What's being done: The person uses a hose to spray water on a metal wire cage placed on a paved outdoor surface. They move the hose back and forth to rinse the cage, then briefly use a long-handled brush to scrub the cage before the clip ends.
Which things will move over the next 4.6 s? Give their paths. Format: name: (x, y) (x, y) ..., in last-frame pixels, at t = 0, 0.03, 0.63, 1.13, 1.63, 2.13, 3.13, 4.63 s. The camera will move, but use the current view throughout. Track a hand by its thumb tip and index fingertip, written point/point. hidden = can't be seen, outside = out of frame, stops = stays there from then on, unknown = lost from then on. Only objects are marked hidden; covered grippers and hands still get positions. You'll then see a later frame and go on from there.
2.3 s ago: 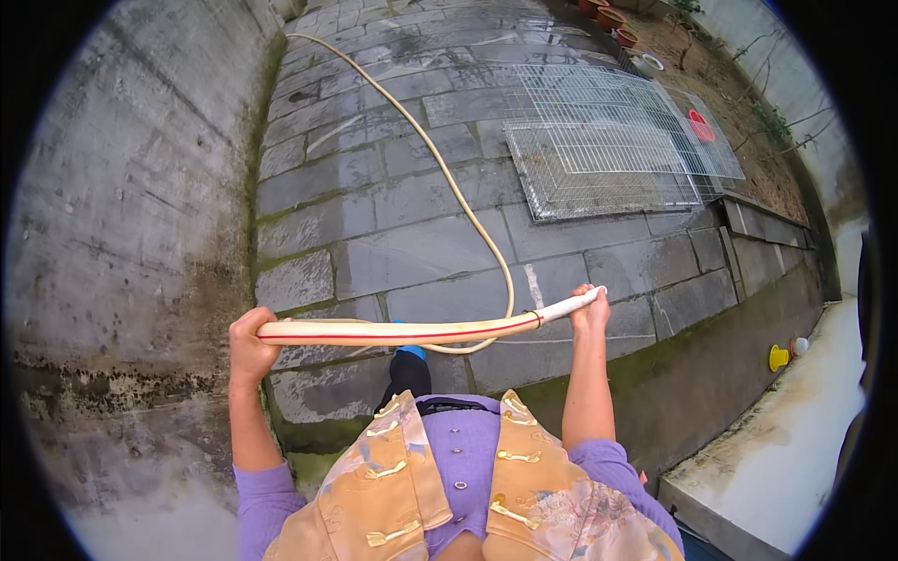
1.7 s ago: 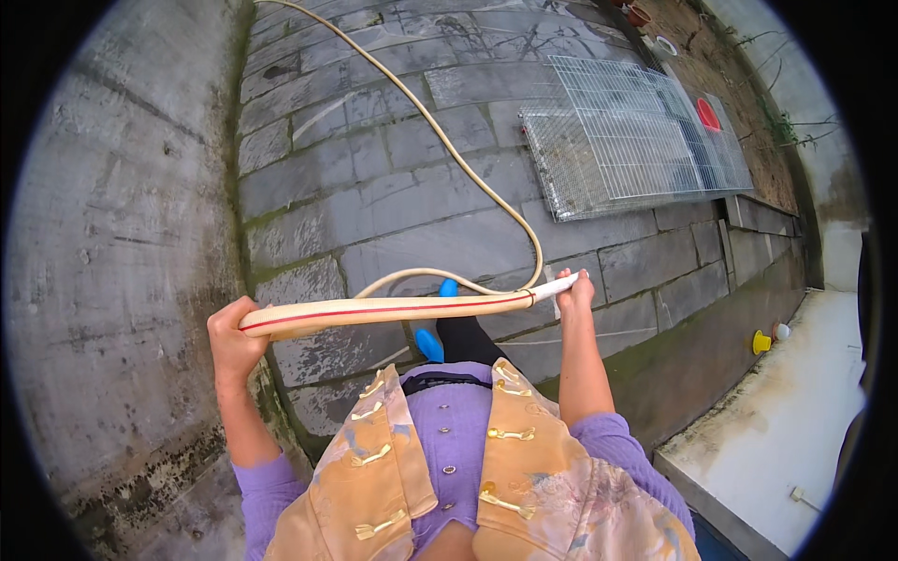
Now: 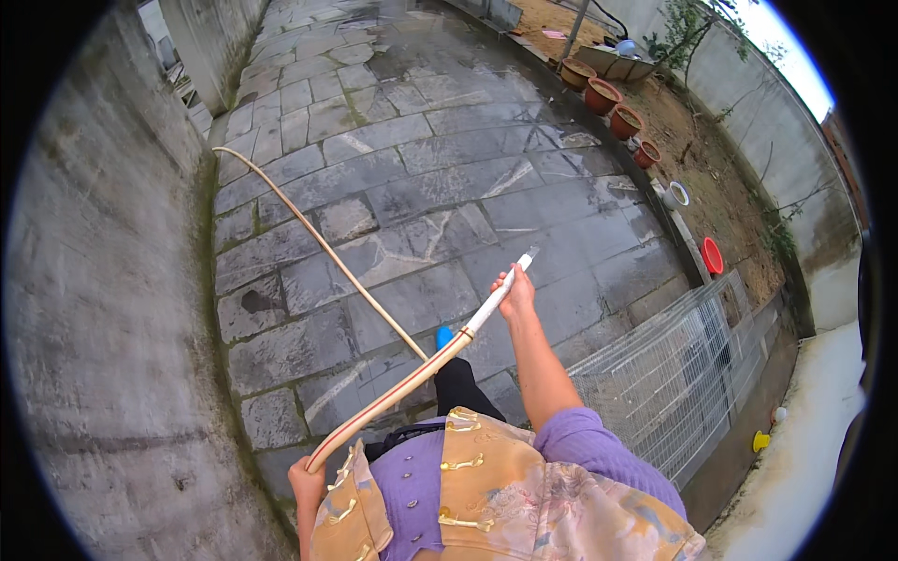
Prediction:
yellow hose with white nozzle: (421, 376) (420, 364) (363, 215) (318, 136) (266, 144) (298, 180) (486, 70) (515, 21)
left hand: (321, 456)/(317, 462) (320, 449)/(317, 455) (280, 310)/(278, 318) (276, 176)/(272, 181) (268, 142)/(259, 144) (360, 143)/(362, 151) (513, 75)/(502, 78) (526, 21)/(522, 24)
right hand: (519, 264)/(512, 267) (513, 257)/(508, 261) (437, 146)/(435, 148) (373, 90)/(375, 95) (278, 142)/(278, 140) (292, 183)/(296, 185) (448, 175)/(452, 176) (506, 45)/(520, 57)

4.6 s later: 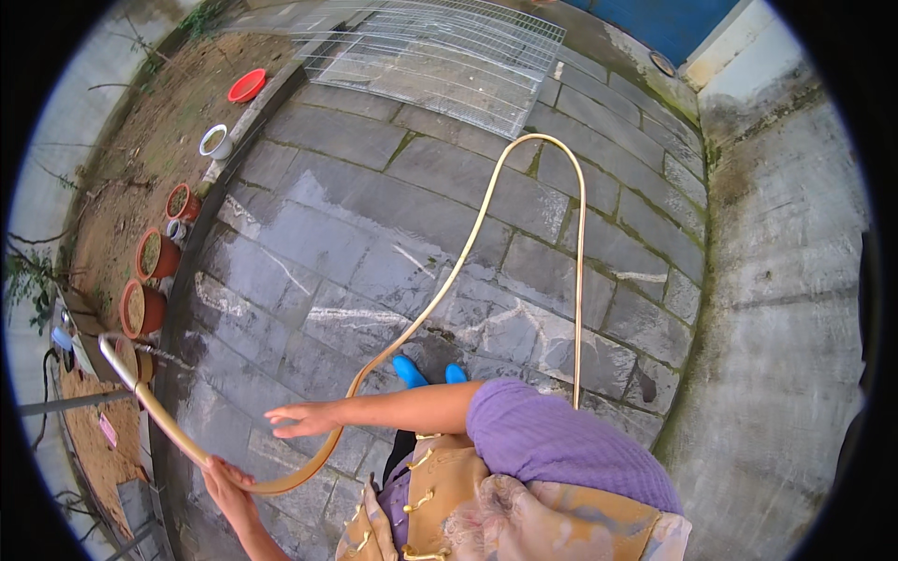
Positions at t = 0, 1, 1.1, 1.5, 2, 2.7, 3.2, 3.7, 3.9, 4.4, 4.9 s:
yellow hose with white nozzle: (232, 477) (200, 385) (185, 397) (136, 431) (226, 367) (239, 236) (296, 133) (313, 99) (322, 113) (354, 143) (363, 139)
left hand: (209, 457)/(222, 459) (178, 440)/(205, 459) (144, 465)/(166, 480) (107, 508)/(121, 519) (223, 421)/(227, 425) (193, 287)/(194, 279) (271, 168)/(275, 178) (266, 136)/(268, 149) (268, 129)/(272, 140) (311, 133)/(306, 143) (330, 123)/(321, 134)
right hand: (297, 445)/(278, 407) (238, 293)/(236, 298) (253, 296)/(252, 301) (180, 325)/(183, 329) (239, 280)/(242, 282) (337, 140)/(330, 146) (386, 37)/(391, 35) (422, 26)/(425, 23) (422, 66)/(415, 65) (412, 131)/(410, 134) (420, 129)/(417, 132)

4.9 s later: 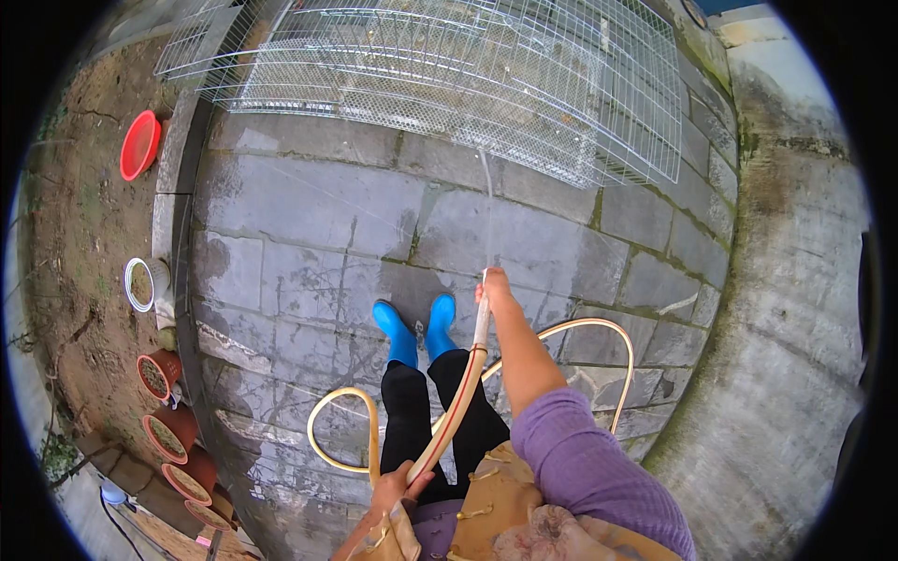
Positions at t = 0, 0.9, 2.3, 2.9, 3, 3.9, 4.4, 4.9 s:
yellow hose with white nozzle: (456, 411) (462, 410) (464, 408) (452, 393) (451, 389) (432, 384) (416, 376) (412, 374)
left hand: (433, 475)/(417, 475) (440, 474)/(426, 471) (440, 473)/(425, 473) (431, 463)/(418, 466) (430, 461)/(417, 464) (413, 466)/(406, 464) (393, 460)/(389, 458) (389, 459)/(386, 457)
right hand: (489, 270)/(483, 272) (475, 259)/(471, 262) (475, 261)/(470, 264) (453, 234)/(450, 238) (452, 233)/(450, 236) (401, 226)/(399, 229) (391, 215)/(390, 223) (378, 212)/(380, 221)

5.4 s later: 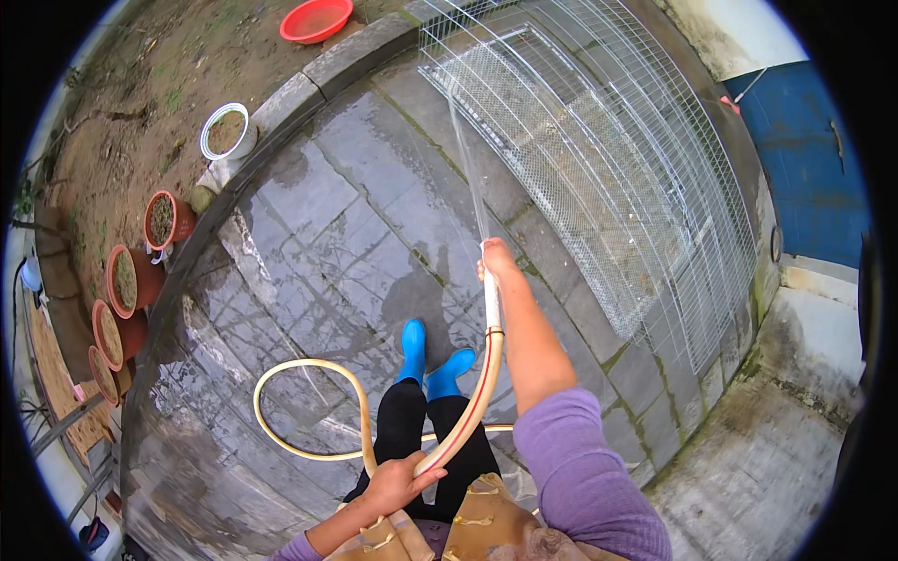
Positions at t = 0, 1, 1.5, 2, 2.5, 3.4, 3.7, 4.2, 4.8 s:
yellow hose with white nozzle: (478, 400) (479, 396) (477, 396) (495, 412) (498, 414) (505, 418) (509, 421) (510, 430) (509, 435)
left hand: (444, 473)/(424, 470) (438, 466)/(422, 459) (446, 465)/(424, 460) (457, 474)/(434, 463) (459, 476)/(440, 466) (468, 472)/(446, 464) (476, 474)/(453, 465) (478, 479)/(459, 469) (477, 483)/(455, 470)
right hand: (487, 242)/(483, 244) (519, 246)/(512, 252) (536, 267)/(528, 273) (549, 288)/(542, 292) (552, 297)/(545, 300) (566, 325)/(559, 328) (571, 327)/(563, 330) (566, 338)/(559, 340) (565, 341)/(557, 345)

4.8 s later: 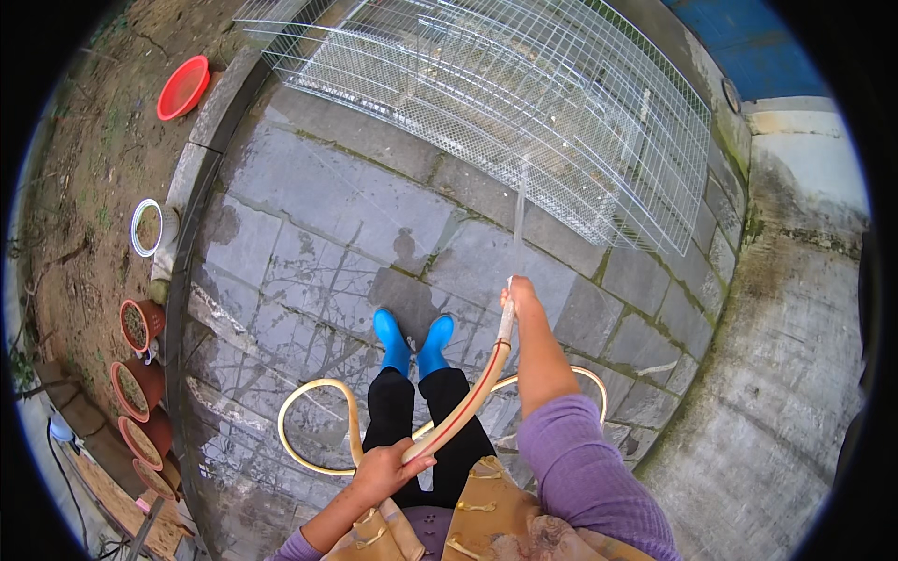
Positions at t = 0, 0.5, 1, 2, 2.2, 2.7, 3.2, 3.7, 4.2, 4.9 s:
yellow hose with white nozzle: (474, 397) (470, 391) (474, 396) (476, 406) (463, 407) (506, 417) (567, 382) (587, 343) (600, 266) (589, 266)
wire cage door: (571, 122) (571, 122) (571, 122) (571, 122) (571, 122) (571, 122) (571, 122) (571, 122) (569, 141) (637, 177)
left hand: (433, 462)/(414, 453) (429, 458)/(412, 450) (434, 465)/(416, 453) (430, 467)/(410, 459) (424, 463)/(402, 456) (488, 480)/(460, 469) (589, 432)/(559, 429) (616, 396)/(589, 391) (596, 338)/(564, 338) (596, 344)/(561, 344)
right hand: (515, 274)/(508, 281) (516, 269)/(510, 274) (504, 269)/(497, 277) (515, 290)/(508, 296) (533, 308)/(525, 312) (561, 311)/(554, 312) (585, 291)/(581, 293) (613, 253)/(603, 261) (604, 147)/(607, 137) (688, 144)/(673, 159)

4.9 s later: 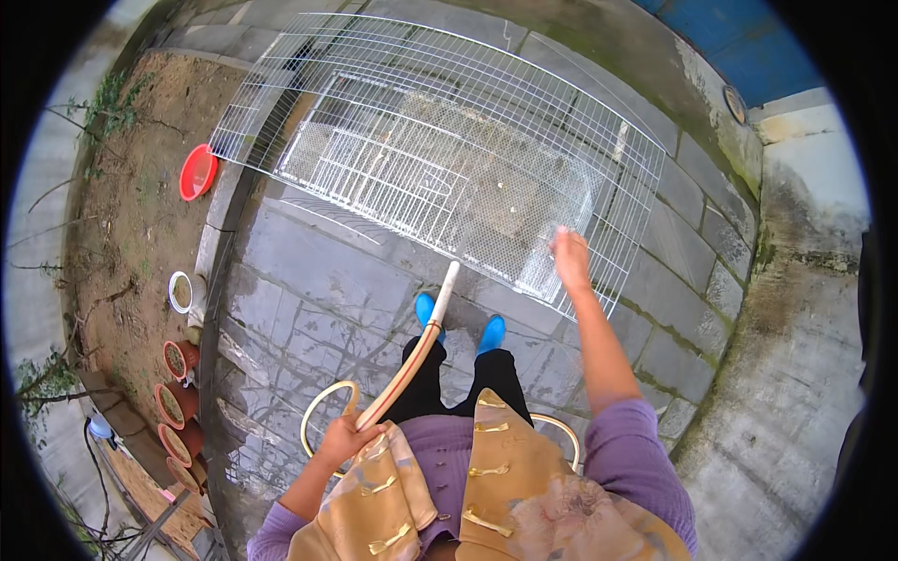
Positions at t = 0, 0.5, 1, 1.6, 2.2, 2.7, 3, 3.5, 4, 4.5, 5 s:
yellow hose with white nozzle: (406, 374) (447, 403) (496, 406) (523, 368) (521, 340) (525, 339) (526, 341) (527, 333) (531, 328) stops
wire cage door: (553, 255) (628, 290) stops
left hand: (384, 430)/(372, 424) (417, 475)/(411, 461) (453, 471)/(451, 459) (491, 393)/(482, 405) (502, 357)/(485, 362) (509, 353)/(491, 360) (511, 356)/(493, 362) (509, 358)/(494, 360) (516, 352)/(498, 358) (513, 342)/(497, 348) (512, 342)/(495, 346)
right hand: (566, 234)/(558, 249) (667, 349)/(681, 345) (552, 280)/(545, 284) (556, 264)/(549, 268) (540, 281)/(538, 286) (543, 281)/(540, 286) (542, 281)/(540, 287) (537, 265)/(533, 270) (539, 262)/(535, 267) stops

